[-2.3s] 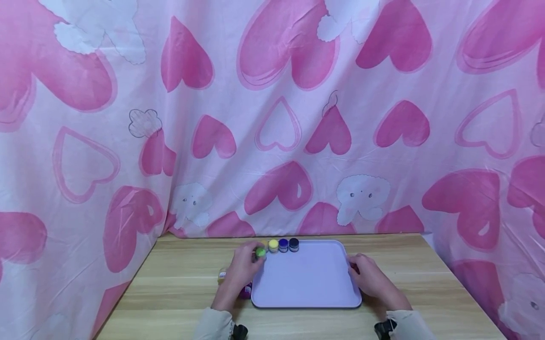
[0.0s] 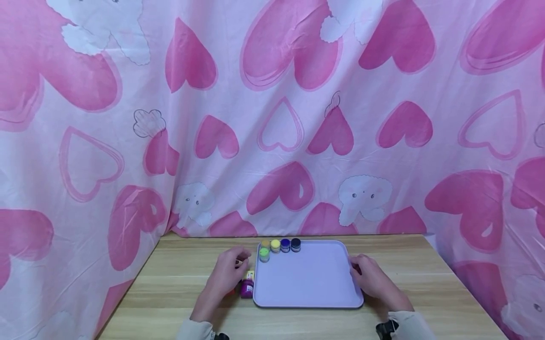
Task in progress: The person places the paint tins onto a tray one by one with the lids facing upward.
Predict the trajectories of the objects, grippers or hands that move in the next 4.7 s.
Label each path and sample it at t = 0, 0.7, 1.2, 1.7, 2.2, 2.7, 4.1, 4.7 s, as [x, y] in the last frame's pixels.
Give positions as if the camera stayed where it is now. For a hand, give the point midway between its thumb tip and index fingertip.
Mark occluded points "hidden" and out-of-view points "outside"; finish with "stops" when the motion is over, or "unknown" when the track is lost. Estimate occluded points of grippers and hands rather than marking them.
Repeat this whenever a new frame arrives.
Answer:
blue paint tin: hidden [238, 277] [236, 275] [236, 275] [236, 274] [234, 269] [250, 254] [263, 251]
left hand: [249, 261] [243, 266] [242, 271] [241, 271] [242, 270] [243, 269] [254, 255] [267, 250]

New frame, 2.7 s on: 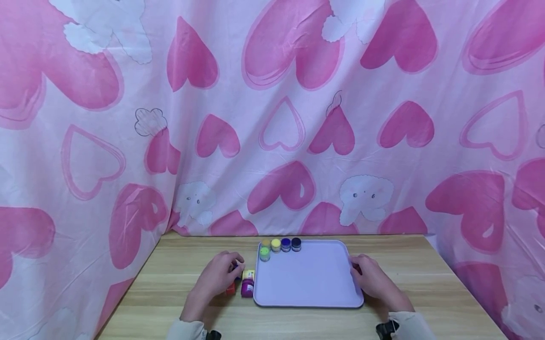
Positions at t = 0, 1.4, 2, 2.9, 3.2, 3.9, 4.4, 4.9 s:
blue paint tin: [235, 268] [250, 253] [264, 250] [274, 252] stops
left hand: [244, 268] [255, 254] [268, 250] [279, 252] [281, 255] stops

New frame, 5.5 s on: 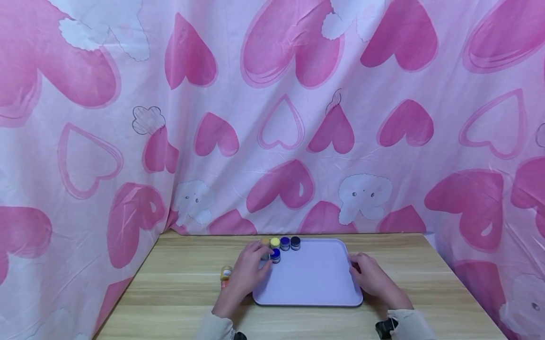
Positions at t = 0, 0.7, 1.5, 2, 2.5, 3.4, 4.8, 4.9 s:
yellow paint tin: hidden hidden [251, 274] [251, 274] [249, 274] [249, 269] [283, 250] [284, 250]
left hand: [273, 260] [264, 264] [254, 268] [249, 269] [248, 276] [249, 271] [285, 252] [285, 252]

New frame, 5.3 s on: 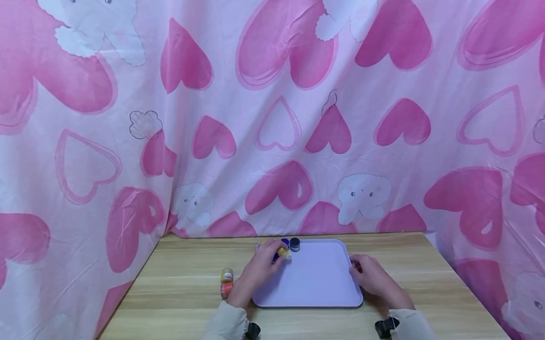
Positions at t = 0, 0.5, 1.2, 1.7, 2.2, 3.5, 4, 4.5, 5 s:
left hand: [287, 255] [289, 260] [289, 258] [284, 263] [264, 264] [233, 271] [231, 271] [233, 269] [240, 267]

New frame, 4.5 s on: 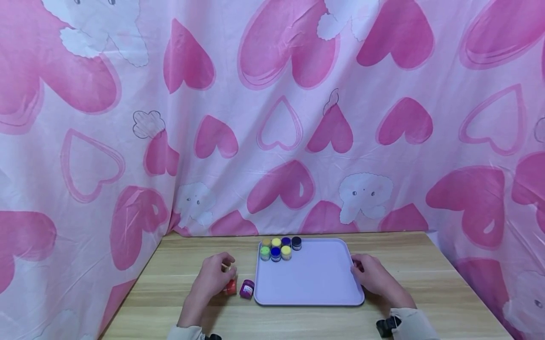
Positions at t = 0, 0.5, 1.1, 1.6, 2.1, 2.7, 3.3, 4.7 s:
ochre paint tin: [227, 266] [235, 264] [248, 257] [263, 252] [277, 247] [288, 246] [296, 249] [296, 252]
left hand: [235, 268] [242, 265] [255, 258] [273, 253] [284, 246] [295, 245] [302, 251] [293, 256]

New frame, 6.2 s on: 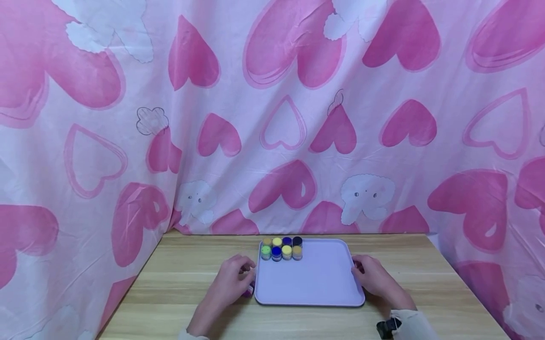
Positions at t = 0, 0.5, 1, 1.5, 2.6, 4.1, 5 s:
magenta paint tin: [249, 290] [246, 284] [247, 279] [251, 271] [264, 261] stops
left hand: [254, 273] [256, 289] [255, 284] [257, 276] [270, 264] [248, 266] [235, 290]

